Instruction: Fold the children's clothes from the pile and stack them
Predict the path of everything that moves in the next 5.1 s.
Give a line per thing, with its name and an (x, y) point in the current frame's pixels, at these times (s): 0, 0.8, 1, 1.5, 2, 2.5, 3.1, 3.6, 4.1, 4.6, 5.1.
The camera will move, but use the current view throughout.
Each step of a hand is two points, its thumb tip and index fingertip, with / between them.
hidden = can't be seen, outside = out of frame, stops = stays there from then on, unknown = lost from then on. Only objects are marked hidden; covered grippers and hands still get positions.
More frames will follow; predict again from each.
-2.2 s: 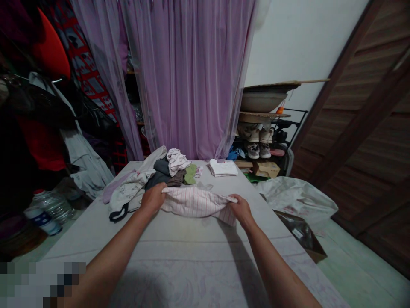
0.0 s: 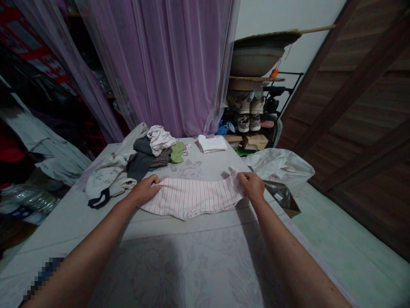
pink striped children's pants: (189, 198) (188, 207) (188, 205) (184, 192) (181, 215) (184, 215) (176, 206) (178, 204) (178, 202) (176, 202) (176, 199)
left hand: (160, 186)/(157, 186) (157, 211)/(158, 210) (155, 208)/(163, 200) (149, 178)/(152, 176) (144, 236)/(135, 242) (154, 197)/(150, 192) (147, 188)/(149, 179) (156, 215)/(156, 202) (156, 198)/(158, 194) (150, 179)/(148, 184) (164, 188)/(163, 182)
right hand: (240, 174)/(238, 176) (214, 183)/(212, 183) (218, 182)/(218, 183) (219, 173)/(218, 175) (232, 226)/(235, 230) (228, 182)/(231, 182) (232, 176)/(232, 173) (241, 205)/(246, 207) (242, 181)/(240, 180) (219, 166)/(221, 166) (231, 153)/(234, 152)

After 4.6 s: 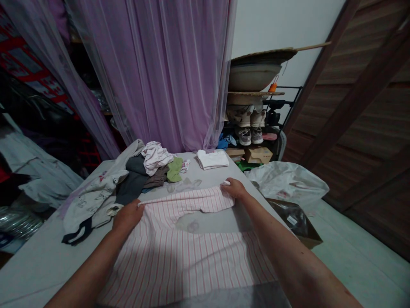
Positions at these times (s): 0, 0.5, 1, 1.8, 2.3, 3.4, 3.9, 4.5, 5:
pink striped children's pants: (172, 233) (172, 228) (170, 228) (165, 236) (164, 241) (166, 236) stops
left hand: (142, 204)/(140, 209) (158, 214)/(158, 205) (162, 218)/(159, 204) (151, 295)/(161, 278) (139, 292)/(146, 282) (126, 225)/(126, 222) (122, 209)/(126, 201) (104, 218)/(111, 205) (149, 264)/(152, 244)
right hand: (221, 186)/(224, 186) (233, 171)/(238, 169) (182, 235)/(183, 237) (203, 287)/(199, 281) (198, 289)/(201, 296) (206, 262)/(205, 263) stops

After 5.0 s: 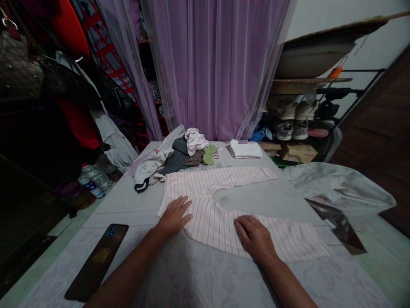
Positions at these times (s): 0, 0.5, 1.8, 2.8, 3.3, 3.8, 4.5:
left hand: (191, 215)/(192, 204) (158, 223)/(163, 221) (184, 201)/(182, 191) (217, 224)/(219, 208) (228, 223)/(228, 211) (218, 222)/(217, 206) (206, 215)/(207, 203)
right hand: (238, 222)/(235, 224) (211, 250)/(208, 242) (247, 239)/(243, 222) (341, 250)/(344, 254) (240, 228)/(237, 214) (294, 254)/(294, 235) (215, 200)/(216, 201)

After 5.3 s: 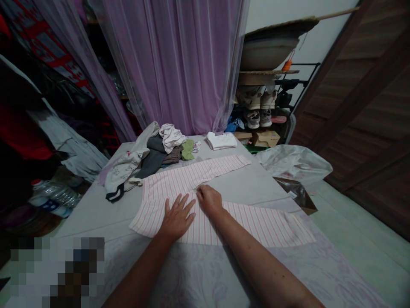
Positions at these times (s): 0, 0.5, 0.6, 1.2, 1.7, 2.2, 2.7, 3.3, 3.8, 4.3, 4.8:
pink striped children's pants: (189, 191) (188, 188) (188, 187) (188, 189) (186, 196) (186, 200) (187, 198) stops
left hand: (192, 213)/(195, 200) (194, 191)/(193, 191) (195, 189)/(193, 190) (191, 191)/(192, 195) (188, 183)/(190, 178) (191, 187)/(189, 177) (168, 181)/(164, 175) (166, 182)/(161, 177) (167, 184)/(162, 177) (166, 185)/(162, 177) (168, 180)/(165, 175)
right hand: (199, 192)/(199, 190) (204, 182)/(202, 182) (203, 180)/(202, 181) (206, 183)/(205, 184) (242, 158)/(248, 160) (240, 153)/(243, 151) (189, 176)/(186, 169) (237, 150)/(239, 147) (243, 150)/(244, 149) (223, 157)/(225, 152) (208, 170)/(207, 164)

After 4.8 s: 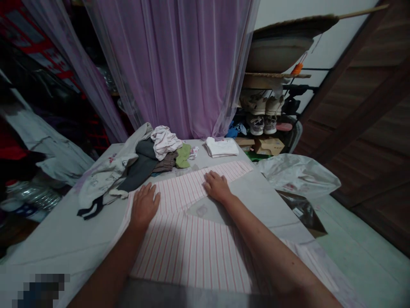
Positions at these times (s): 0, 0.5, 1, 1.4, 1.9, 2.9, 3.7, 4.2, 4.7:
pink striped children's pants: (179, 213) (174, 212) (176, 216) (178, 216) (176, 219) (175, 223) (176, 222) (175, 223) (175, 219)
left hand: (157, 195)/(155, 187) (141, 219)/(143, 205) (129, 225)/(131, 212) (129, 233)/(126, 218) (124, 247)/(123, 229) (122, 265)/(130, 261) (130, 243)/(130, 240) (134, 235)/(128, 250) (123, 217)/(119, 223)
right hand: (205, 184)/(204, 176) (168, 232)/(168, 217) (165, 247)/(165, 229) (170, 246)/(170, 230) (202, 265)/(197, 245) (198, 267)/(194, 246) (196, 266)/(190, 258) (195, 270)/(195, 274) (199, 251)/(198, 257)

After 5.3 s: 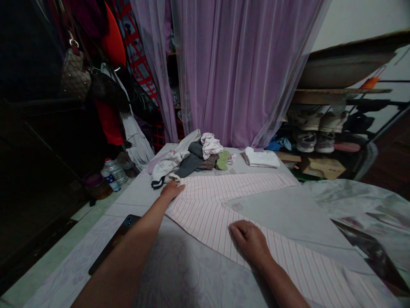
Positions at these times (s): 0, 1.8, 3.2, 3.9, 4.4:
white printed garment with dark trim: (167, 167) (174, 153) (165, 162) stops
left hand: (184, 186)/(179, 189) (172, 166)/(168, 154) (194, 209)/(194, 196) (195, 208)/(192, 197) (184, 189)/(178, 192)
right hand: (233, 226)/(231, 233) (230, 224)/(225, 225) (182, 175)/(185, 176) (199, 185)/(198, 179) (212, 206)/(209, 202)

